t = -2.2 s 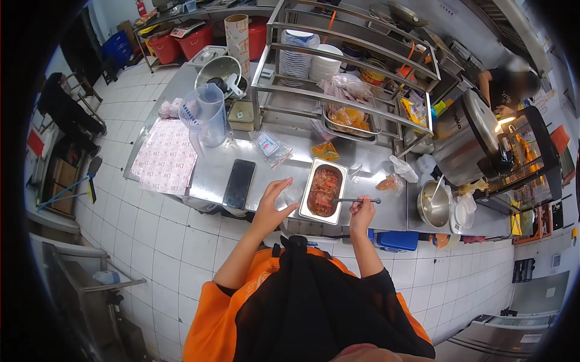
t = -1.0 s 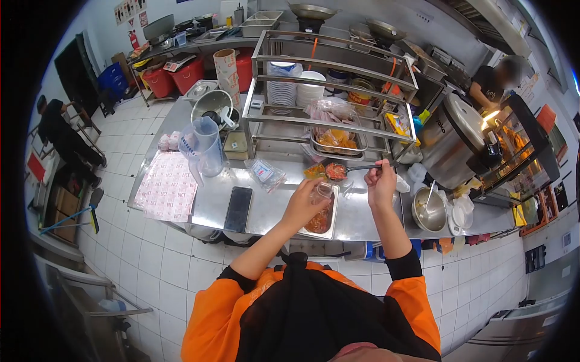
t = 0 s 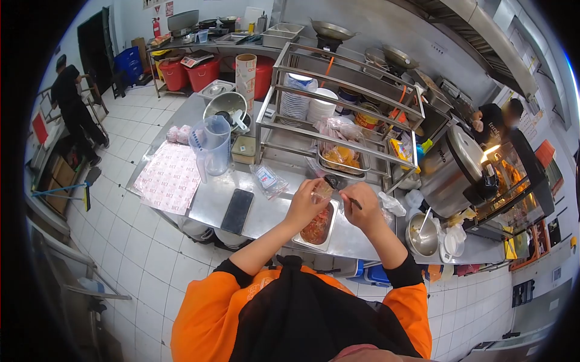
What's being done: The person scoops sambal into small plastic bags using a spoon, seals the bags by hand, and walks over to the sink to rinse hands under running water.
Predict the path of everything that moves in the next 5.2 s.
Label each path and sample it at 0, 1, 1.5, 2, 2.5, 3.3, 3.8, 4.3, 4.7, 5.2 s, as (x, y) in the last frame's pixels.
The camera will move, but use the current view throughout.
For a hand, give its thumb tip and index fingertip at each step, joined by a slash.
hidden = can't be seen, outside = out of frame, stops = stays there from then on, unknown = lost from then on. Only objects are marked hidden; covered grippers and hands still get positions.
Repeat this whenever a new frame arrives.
black long-handled spoon: (345, 193) (336, 205) (337, 213) (338, 220) (339, 227) stops
small clear plastic bag: (322, 192) (308, 185) (316, 205) (315, 214) (299, 211) (345, 207) (361, 213) (376, 217) stops
left hand: (327, 200)/(321, 181) (317, 188)/(309, 165) (328, 188)/(332, 187) (339, 197)/(341, 197) (317, 197)/(318, 198) (343, 201)/(342, 170) unknown
right hand: (341, 195)/(344, 194) (338, 203)/(336, 200) (356, 194)/(357, 193) (353, 202)/(356, 200) (325, 201)/(328, 197) (378, 205)/(380, 201) unknown

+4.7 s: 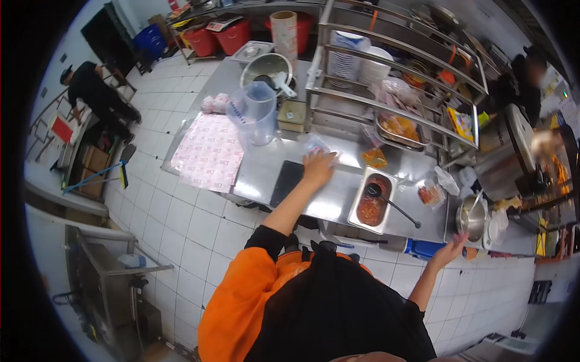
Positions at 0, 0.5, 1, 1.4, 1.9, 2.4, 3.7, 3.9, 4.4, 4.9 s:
small clear plastic bag: (403, 179) (407, 185) (442, 172) (403, 201) (346, 221) (352, 248) (381, 331) (377, 320) (345, 232) (368, 246)
left hand: (330, 165)/(335, 155) (325, 163)/(324, 163) (347, 190)/(325, 166) (387, 208)/(389, 195) (343, 225)/(335, 218) (339, 242)/(328, 240) (382, 332)/(374, 329) (376, 322)/(370, 322) (332, 230)/(336, 213) (371, 258)/(382, 213)
right hand: (454, 240)/(463, 230) (403, 190)/(405, 178) (435, 165)/(439, 158) (394, 205)/(411, 183) (352, 225)/(353, 220) (354, 276)/(356, 278) (379, 337)/(379, 334) (378, 322)/(373, 319) (356, 243)/(359, 246) (380, 242)/(374, 238)

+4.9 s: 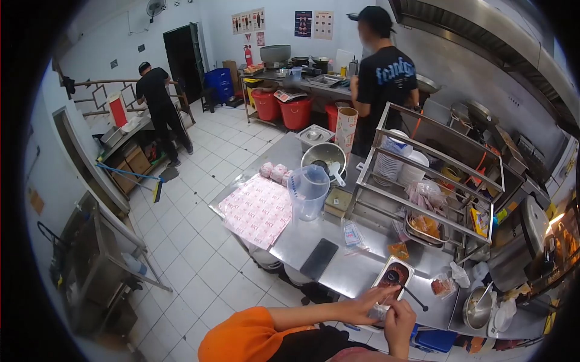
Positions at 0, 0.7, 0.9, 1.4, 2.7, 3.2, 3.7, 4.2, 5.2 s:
black long-handled spoon: (409, 291) (409, 291) (409, 291) (409, 291) (395, 302) (403, 299) (399, 298) (398, 301) (404, 295)
small clear plastic bag: (381, 310) (381, 328) (384, 319) (369, 289) (333, 274) (344, 272) (338, 275) (334, 271) (344, 276)
left hand: (380, 322)/(397, 286) (381, 328)/(401, 313) (382, 329)/(404, 312) (371, 302)/(383, 274) (330, 273)/(325, 252) (352, 281)/(339, 257) (346, 284)/(335, 261) (342, 279)/(332, 257) (346, 286)/(344, 263)
right hand: (391, 309)/(387, 305) (366, 341)/(380, 323) (371, 349)/(379, 326) (431, 305)/(436, 299) (402, 303)/(398, 302) (417, 298)/(409, 298) (403, 302)/(401, 300) (408, 302)/(401, 301) (418, 292)/(410, 292)

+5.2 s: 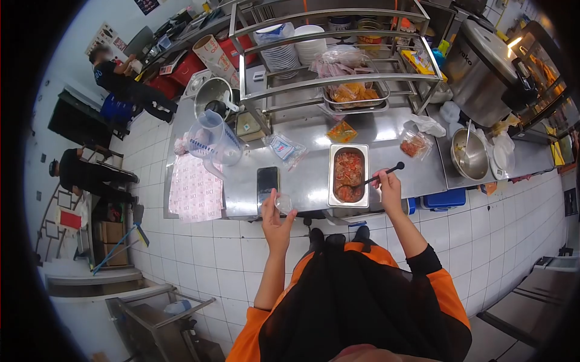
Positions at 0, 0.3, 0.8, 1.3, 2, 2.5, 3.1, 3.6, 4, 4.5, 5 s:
black long-handled spoon: (372, 179) (370, 183) (369, 189) (374, 179) (378, 168) (379, 127) (386, 127) (366, 124) (355, 119) (350, 122) (390, 102)
small clear plastic bag: (285, 204) (288, 203) (292, 203) (291, 203) (302, 197) (343, 162) (351, 152) (356, 142) (359, 135) (356, 133) (338, 145)
left hand: (295, 211)/(275, 191) (297, 211)/(279, 190) (302, 210)/(285, 190) (300, 209)/(282, 188) (308, 205)/(297, 185) (352, 174)/(340, 149) (360, 163)/(348, 141) (367, 155)/(352, 135) (366, 150)/(349, 129) (362, 149)/(345, 130) (343, 157)/(330, 137)
right hand: (384, 170)/(376, 174) (378, 180)/(372, 183) (377, 186)/(371, 189) (388, 173)/(381, 176) (392, 159)/(385, 163) (403, 113)/(395, 119) (406, 109)/(398, 118) (361, 119)/(372, 122) (348, 116)/(360, 116) (344, 116)/(357, 115) (391, 88)/(388, 95)

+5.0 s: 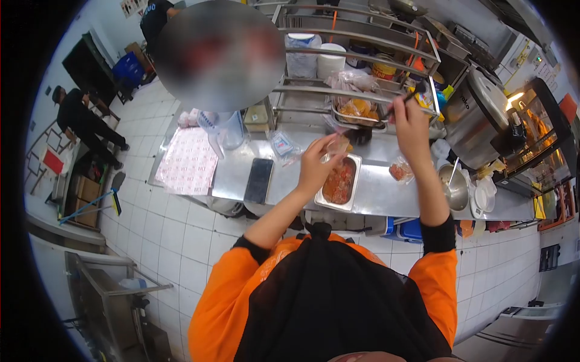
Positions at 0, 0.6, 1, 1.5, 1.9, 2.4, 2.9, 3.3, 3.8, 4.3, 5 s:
black long-handled spoon: (392, 112) (339, 167) stops
small clear plastic bag: (336, 149) (328, 151) (329, 147) (338, 161) (326, 171) (318, 178) (316, 165) (327, 162) (404, 169) stops
pink pack of plastic bags: (333, 123) (333, 123) (333, 123) (333, 123) (333, 123) (333, 123) (333, 123) (333, 123) (333, 123) (331, 124) (322, 131)
left hand: (342, 154)/(334, 135) (328, 147)/(327, 131) (326, 142)/(326, 127) (319, 149)/(327, 149) (314, 161)/(312, 157) (305, 163)/(305, 160) (302, 158)/(303, 154) (307, 158)/(305, 144) (286, 155)/(285, 164) (328, 137)/(329, 123) (308, 138)/(311, 136)
right hand: (396, 100)/(392, 107) (348, 152)/(344, 137) (352, 143)/(347, 128) (353, 151)/(358, 150) (330, 159)/(337, 159) (313, 165)/(318, 161) (318, 158)/(322, 154) (344, 153)/(348, 149) (420, 197)/(426, 193) (362, 290)/(356, 292) (386, 277)/(369, 275)

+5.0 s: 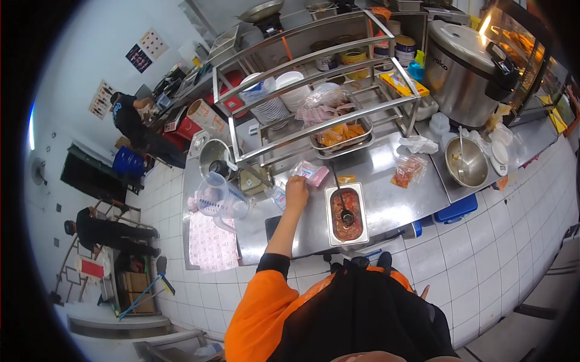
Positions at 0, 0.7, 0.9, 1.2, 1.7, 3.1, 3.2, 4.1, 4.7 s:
pink pack of plastic bags: (311, 173) (314, 187) (313, 188) (314, 195) (289, 201) (289, 206) (290, 206) (273, 198) (287, 204)
left hand: (303, 183)/(305, 180) (309, 195)/(315, 181) (312, 196)/(319, 183) (312, 204)/(315, 182) (294, 195)/(277, 186) (289, 207)/(287, 202) (288, 204)/(286, 200) (276, 205)/(276, 202) (286, 202)/(279, 195)
right hand: (430, 280)/(415, 281) (418, 277)/(411, 278) (421, 280)/(412, 283) (470, 208)/(456, 187) (305, 202)/(302, 184) (299, 213)/(297, 192) (300, 215)/(298, 193) (283, 194)/(280, 184) (292, 201)/(292, 193)

